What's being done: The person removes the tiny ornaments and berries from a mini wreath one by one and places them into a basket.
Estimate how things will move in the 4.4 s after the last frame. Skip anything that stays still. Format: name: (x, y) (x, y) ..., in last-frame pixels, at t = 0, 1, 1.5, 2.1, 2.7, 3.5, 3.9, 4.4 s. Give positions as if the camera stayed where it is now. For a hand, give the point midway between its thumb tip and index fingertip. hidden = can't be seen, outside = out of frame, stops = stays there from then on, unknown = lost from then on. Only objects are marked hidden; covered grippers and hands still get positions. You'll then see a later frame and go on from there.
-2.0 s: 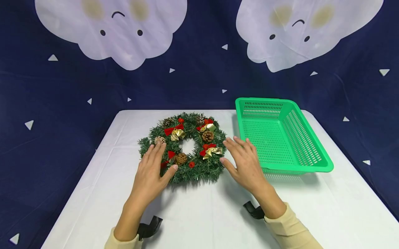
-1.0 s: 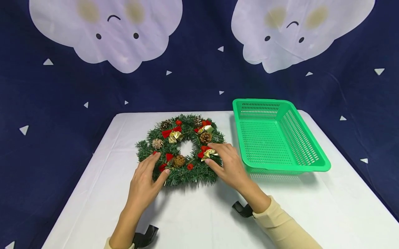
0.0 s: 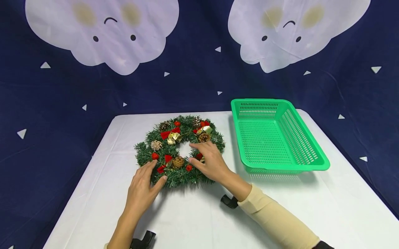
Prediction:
golden brown pine cone: (178, 163) (178, 163) (177, 162) (178, 162) (178, 162) (180, 157) (185, 153) (199, 146)
right hand: (189, 153) (177, 154) (176, 160) (176, 161) (176, 162) (178, 157) (183, 152) (198, 145)

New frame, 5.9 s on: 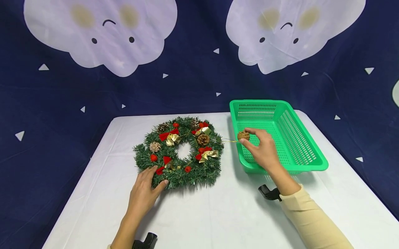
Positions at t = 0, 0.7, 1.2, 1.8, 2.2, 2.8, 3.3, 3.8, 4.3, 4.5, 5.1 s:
golden brown pine cone: (244, 136) (258, 135) (263, 134) (265, 135) (265, 138) (263, 144) (258, 158) stops
right hand: (244, 135) (259, 132) (263, 131) (266, 132) (265, 135) (261, 140) (261, 142) (261, 136) (251, 133) (246, 133) (234, 129)

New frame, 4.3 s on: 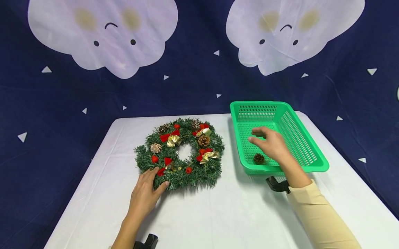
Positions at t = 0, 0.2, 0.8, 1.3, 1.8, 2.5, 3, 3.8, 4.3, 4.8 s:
right hand: (251, 134) (246, 134) (235, 130) (226, 126) (218, 127) (208, 131) (204, 133) (203, 137) stops

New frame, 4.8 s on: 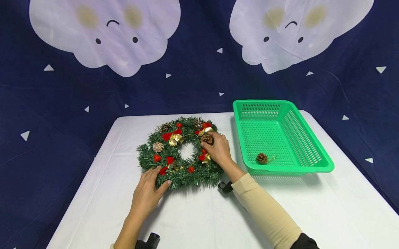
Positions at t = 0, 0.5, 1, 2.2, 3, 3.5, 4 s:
brown open-scaled pine cone: (207, 139) (208, 139) (206, 136) (212, 129) (227, 124) (238, 125) (248, 127)
right hand: (205, 138) (205, 137) (204, 135) (211, 127) (226, 122) (237, 123) (248, 125)

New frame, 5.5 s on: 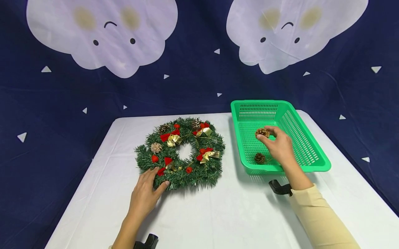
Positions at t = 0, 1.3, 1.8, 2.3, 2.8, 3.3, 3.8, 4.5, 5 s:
brown open-scaled pine cone: (262, 133) (256, 144) (254, 148) (250, 153) stops
right hand: (263, 131) (254, 142) (252, 145) (252, 145) (252, 140) (244, 135) (238, 129) (221, 123) (212, 119)

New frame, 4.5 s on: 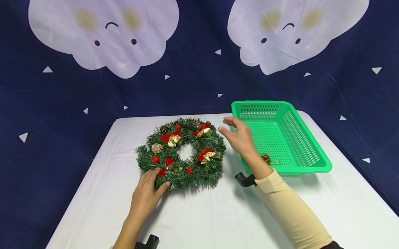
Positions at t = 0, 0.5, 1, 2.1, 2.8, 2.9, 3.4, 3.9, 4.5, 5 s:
right hand: (222, 123) (213, 120) (206, 117) (197, 115) (194, 116) (194, 117) (195, 119) (196, 121) stops

